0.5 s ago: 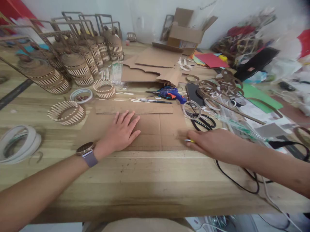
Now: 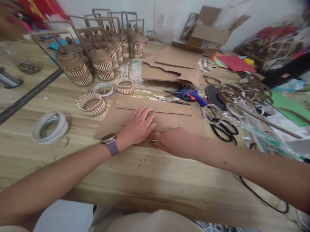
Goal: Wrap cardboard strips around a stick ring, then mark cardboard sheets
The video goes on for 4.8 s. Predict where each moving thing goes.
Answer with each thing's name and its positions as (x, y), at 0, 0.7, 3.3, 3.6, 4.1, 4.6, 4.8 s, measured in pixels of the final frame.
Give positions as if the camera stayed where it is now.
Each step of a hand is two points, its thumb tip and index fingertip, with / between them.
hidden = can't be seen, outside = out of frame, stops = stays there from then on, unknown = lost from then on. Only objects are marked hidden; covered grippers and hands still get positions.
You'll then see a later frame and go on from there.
yellow and black utility knife: (155, 141) (158, 143) (222, 143) (158, 141) (147, 140) (160, 143) (177, 147)
left hand: (154, 124)/(154, 114) (154, 127)/(154, 114) (154, 124)/(154, 114) (148, 116)/(152, 110) stops
right hand: (158, 143)/(158, 141) (168, 142)/(162, 144) (219, 141)/(213, 141) (158, 142)/(161, 141) (154, 141)/(153, 143) (167, 143)/(164, 144) (183, 147)/(180, 148)

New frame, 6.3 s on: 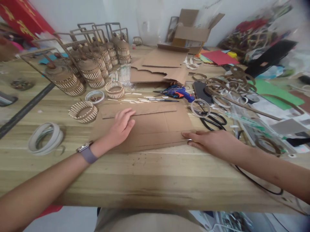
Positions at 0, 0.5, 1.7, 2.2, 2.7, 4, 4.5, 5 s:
yellow and black utility knife: (190, 140) (167, 144) hidden (139, 142) hidden hidden (155, 141) (171, 135)
left hand: (133, 120)/(136, 113) (122, 142)/(124, 129) (131, 129)/(130, 117) (130, 130)/(131, 118) (131, 129)/(131, 118) (131, 130)/(131, 118) (130, 128)/(131, 118) (131, 127)/(133, 119)
right hand: (191, 141)/(182, 135) (164, 145)/(166, 142) unknown

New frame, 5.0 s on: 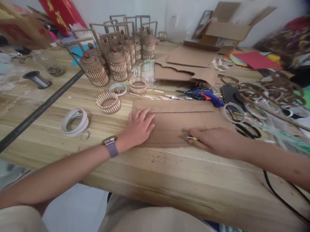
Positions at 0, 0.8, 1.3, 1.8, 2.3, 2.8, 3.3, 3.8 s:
yellow and black utility knife: (194, 139) (147, 141) (160, 143) (173, 144) (154, 142) (143, 141) (164, 139) (188, 137)
right hand: (191, 140)/(188, 140) (153, 141)/(151, 141) (161, 141)/(154, 144) (184, 143)/(177, 145) (155, 142)/(158, 143) (149, 140)/(147, 139) unknown

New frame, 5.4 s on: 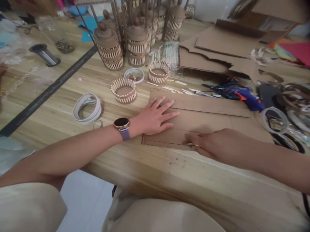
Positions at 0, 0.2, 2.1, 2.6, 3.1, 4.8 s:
yellow and black utility knife: (195, 146) (186, 139) (149, 140) (160, 140) (170, 141) (182, 145)
right hand: (194, 144)/(191, 146) (184, 142)/(185, 143) (157, 136)/(159, 140) unknown

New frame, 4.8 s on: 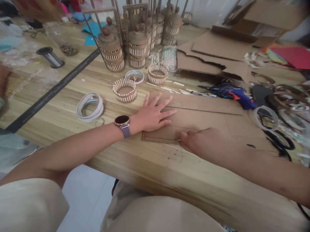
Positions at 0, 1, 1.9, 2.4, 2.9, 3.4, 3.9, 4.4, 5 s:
yellow and black utility knife: (180, 141) hidden (259, 163) (273, 169) (298, 156) (291, 136) stops
scored rectangular cardboard sheet: (199, 121) (199, 121) (199, 121) (199, 121) (199, 121) (199, 121) (196, 119) (211, 117) (204, 121)
left hand: (171, 122)/(176, 111) (162, 121)/(165, 109) (161, 120)/(163, 109) (160, 120)/(162, 109) (161, 120)/(163, 109) (163, 123)/(161, 111) (152, 128)/(163, 121) (150, 117)/(154, 121) (152, 121)/(153, 124)

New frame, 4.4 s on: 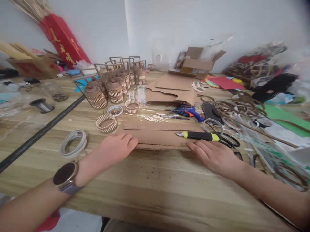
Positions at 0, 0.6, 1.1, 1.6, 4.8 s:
yellow and black utility knife: (199, 136) (199, 136) (199, 136) (199, 136) (247, 178)
scored rectangular cardboard sheet: (159, 135) (158, 138) (159, 139) (159, 138) (155, 147)
left hand: (125, 142)/(129, 144) (128, 145)/(130, 148) (133, 147)/(131, 150) (139, 151)/(132, 154) (117, 166)/(133, 160)
right hand: (196, 148)/(187, 145) (194, 150)/(182, 145) (189, 154)/(177, 147) (185, 154)/(183, 154) (245, 187)/(240, 196)

